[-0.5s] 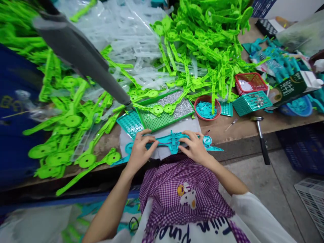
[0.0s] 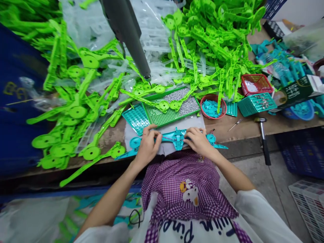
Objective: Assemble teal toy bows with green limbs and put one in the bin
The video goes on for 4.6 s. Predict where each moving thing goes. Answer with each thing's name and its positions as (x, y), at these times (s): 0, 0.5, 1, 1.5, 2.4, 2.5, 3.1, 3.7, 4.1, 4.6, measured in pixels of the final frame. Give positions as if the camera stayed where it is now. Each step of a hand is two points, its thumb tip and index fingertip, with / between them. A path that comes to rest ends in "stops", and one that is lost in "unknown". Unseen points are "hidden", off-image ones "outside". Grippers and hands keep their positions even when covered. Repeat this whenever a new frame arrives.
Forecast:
left hand: (160, 135)/(160, 137) (161, 140)/(159, 143) (161, 138)/(158, 142) (161, 138)/(158, 142) (161, 136)/(160, 138) (162, 136)/(160, 138) (149, 131)/(147, 133) (145, 130)/(141, 133) (139, 127)/(137, 130) (145, 130)/(142, 132)
right hand: (183, 139)/(184, 140) (181, 143)/(181, 141) (181, 143)/(181, 142) (183, 144)/(181, 143) (182, 143)/(181, 143) (182, 144)/(180, 143) (189, 143)/(181, 141) (203, 145)/(205, 141) (201, 151)/(200, 152) (221, 141)/(223, 138)

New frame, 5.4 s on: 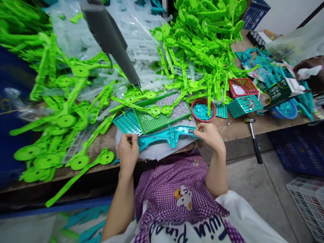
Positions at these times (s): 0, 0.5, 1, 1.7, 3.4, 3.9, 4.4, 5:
teal toy bow body: (172, 135) (172, 136) (172, 135) (173, 135) (167, 137) (173, 139) (172, 140) (176, 140)
left hand: (135, 135)/(132, 137) (133, 135)/(132, 136) (134, 135)/(132, 137) (114, 110)/(113, 114) (181, 138)/(183, 135) (150, 161)/(150, 157) (125, 141)/(127, 139) (108, 139)/(108, 137)
right hand: (194, 132)/(195, 133) (222, 147)/(221, 148) (227, 134)/(225, 134) (202, 134)/(201, 130) (232, 128)/(238, 123) (220, 129)/(219, 112) (177, 148)/(172, 137) (173, 146)/(173, 134)

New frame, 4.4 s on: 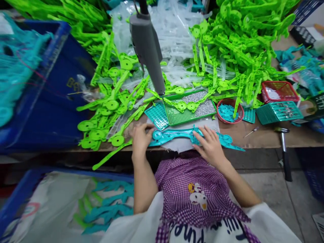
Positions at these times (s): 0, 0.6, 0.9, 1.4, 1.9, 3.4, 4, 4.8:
green bow limb with disc end: hidden hidden hidden hidden hidden hidden (123, 105) (131, 109)
left hand: (153, 129)/(155, 128) (141, 125)/(141, 123) (158, 133)/(160, 132) (145, 128)/(145, 128) (150, 136)/(149, 135) (138, 149)/(139, 148) (124, 114)/(124, 111) (144, 134)/(141, 138)
right hand: (199, 144)/(196, 133) (194, 142)/(195, 131) (194, 141)/(195, 130) (194, 142)/(196, 129) (174, 136)/(170, 123) (158, 137)/(160, 139) (165, 135)/(167, 137) (182, 132)/(184, 137)

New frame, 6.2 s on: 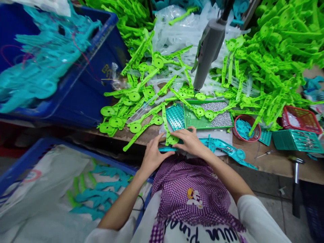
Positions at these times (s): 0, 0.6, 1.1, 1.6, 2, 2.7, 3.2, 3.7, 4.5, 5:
green bow limb with disc end: (221, 111) (221, 111) (221, 111) (223, 109) (229, 101) (287, 163) (274, 153) (250, 146) stops
left hand: (172, 151)/(164, 133) (173, 150)/(163, 134) (191, 143)/(192, 134) (210, 120)/(216, 110) (220, 112)/(210, 108) (254, 140)/(264, 136) (251, 142)/(253, 141) (200, 158)/(199, 157) (216, 146)/(212, 144) (215, 146)/(214, 145)
right hand: (172, 146)/(167, 136) (171, 143)/(169, 135) (213, 134)/(209, 132) (225, 156)/(219, 153) (230, 146)/(220, 145) (280, 171)/(273, 167) (275, 162)/(270, 159) (245, 150)/(246, 149) (244, 149)/(248, 154) (243, 150)/(246, 154)

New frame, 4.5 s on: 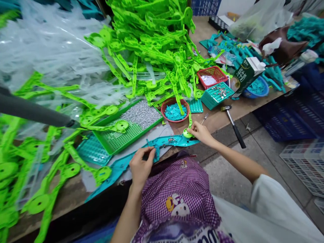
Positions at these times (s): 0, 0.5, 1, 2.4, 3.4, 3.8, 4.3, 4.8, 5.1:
teal toy bow body: (152, 148) (152, 148) (152, 147) (142, 155) (155, 149) (162, 146) (157, 149) (154, 152) (154, 150)
green bow limb with disc end: (85, 165) (85, 165) (85, 165) (85, 165) (85, 165) (85, 165) (80, 178) (79, 180) (85, 176)
green bow limb with disc end: (190, 123) (189, 123) (189, 124) (184, 126) stops
left hand: (154, 149)/(153, 149) (155, 149)/(154, 149) (155, 149)/(156, 149) (110, 165)/(111, 162) (66, 175)/(70, 177) (53, 206)/(63, 199) (77, 201)/(85, 196) (82, 193)/(80, 189) (68, 166)/(79, 158)
right hand: (187, 130)/(192, 131) (188, 131)/(191, 132) (187, 131)/(191, 132) (203, 139)/(211, 123) (133, 167)/(125, 160) (140, 164)/(132, 159) (97, 181)/(104, 182) (86, 186)/(92, 182) (86, 166)/(90, 168)

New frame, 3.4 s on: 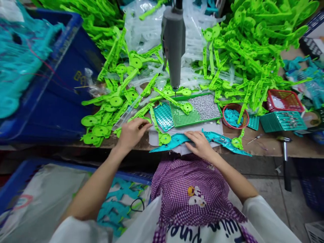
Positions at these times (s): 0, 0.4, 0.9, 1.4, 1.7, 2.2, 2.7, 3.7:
teal toy bow body: (201, 138) (207, 139) stops
green bow limb with disc end: (156, 126) (156, 126) (157, 130) (157, 131) (158, 130) (162, 129) (162, 132) (158, 133)
left hand: (151, 123)/(148, 125) (137, 139)/(140, 138) (155, 145)/(157, 144) (157, 141)/(155, 137) (147, 117)/(153, 115) (163, 135)/(165, 130) (153, 119)/(156, 117) (149, 128)/(152, 124)
right hand: (185, 143)/(181, 134) (192, 144)/(186, 136) (166, 138)/(166, 142) (163, 138)/(162, 137) (162, 124)/(163, 126) (159, 117)/(161, 120) (156, 117)/(158, 119) (155, 120)/(156, 122)

